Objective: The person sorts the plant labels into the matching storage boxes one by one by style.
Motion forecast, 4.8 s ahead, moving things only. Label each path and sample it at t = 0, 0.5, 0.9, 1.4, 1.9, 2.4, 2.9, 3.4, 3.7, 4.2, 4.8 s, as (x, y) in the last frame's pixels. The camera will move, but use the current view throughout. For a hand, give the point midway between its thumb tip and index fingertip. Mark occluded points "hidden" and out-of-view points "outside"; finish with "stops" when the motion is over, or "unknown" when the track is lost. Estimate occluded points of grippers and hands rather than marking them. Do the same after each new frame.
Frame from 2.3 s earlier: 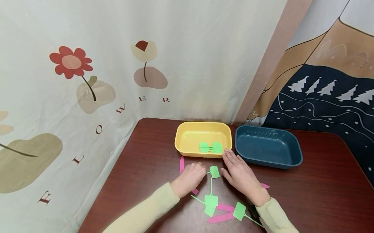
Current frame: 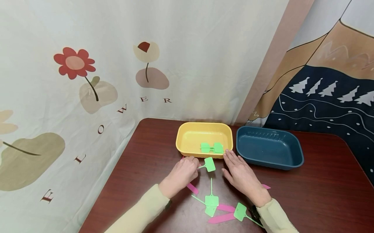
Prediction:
green T-shaped plant label: (209, 164) (209, 151) (210, 144) (215, 141) (217, 141) (218, 142) (218, 146) stops
left hand: (189, 169) (187, 156) (190, 149) (194, 144) (195, 142) (199, 142) (199, 144) (201, 144) (207, 141) (207, 141) (206, 154)

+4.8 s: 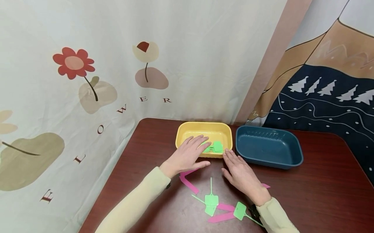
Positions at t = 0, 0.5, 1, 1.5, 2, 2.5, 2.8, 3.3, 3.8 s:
green T-shaped plant label: (212, 199) (212, 199) (212, 199) (212, 199) (211, 200) (212, 199) (213, 199) (215, 197) (216, 193)
left hand: (206, 154) (207, 173) (209, 191) (208, 192) (204, 189) (203, 188) (200, 187) (201, 186) (201, 184)

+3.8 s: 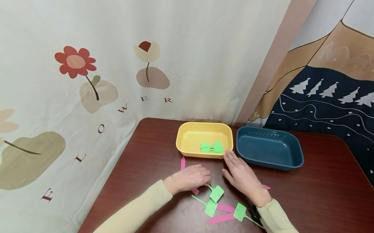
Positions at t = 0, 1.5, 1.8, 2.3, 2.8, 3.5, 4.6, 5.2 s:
green T-shaped plant label: (216, 194) (208, 163) (209, 154) (212, 143) (216, 137) (217, 141) (218, 146) (218, 147)
left hand: (202, 184) (192, 162) (193, 154) (196, 144) (201, 140) (199, 142) (200, 144) (203, 138)

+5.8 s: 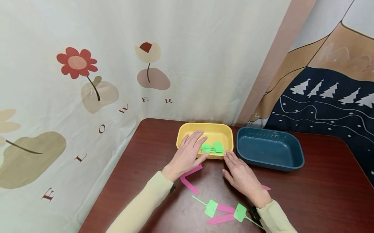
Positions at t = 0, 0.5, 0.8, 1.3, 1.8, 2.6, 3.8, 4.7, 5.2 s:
green T-shaped plant label: (211, 208) (211, 208) (211, 208) (211, 208) (211, 208) (211, 207) (208, 173) (210, 149) (213, 141)
left hand: (202, 147) (205, 165) (205, 184) (203, 203) (195, 202) (194, 198) (190, 170) (191, 149) (195, 143)

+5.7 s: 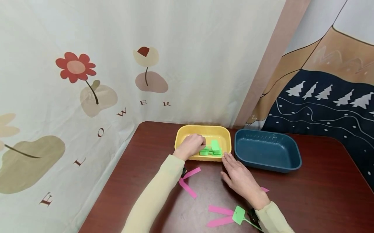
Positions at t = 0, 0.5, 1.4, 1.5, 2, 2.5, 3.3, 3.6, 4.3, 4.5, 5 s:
left hand: (195, 147) (197, 147) (190, 141) (186, 141) (177, 143) stops

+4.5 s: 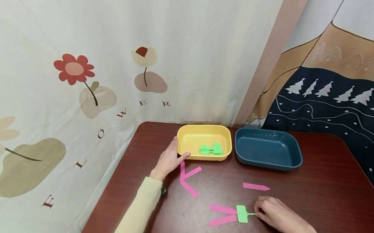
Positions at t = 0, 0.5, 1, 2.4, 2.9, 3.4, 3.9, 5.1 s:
green T-shaped plant label: (243, 214) (243, 209) (244, 201) (238, 197) (233, 193) (226, 180) (217, 160) (204, 145)
right hand: (251, 217) (253, 211) (255, 207) (233, 197) (229, 191) (223, 178) (214, 158) (199, 141)

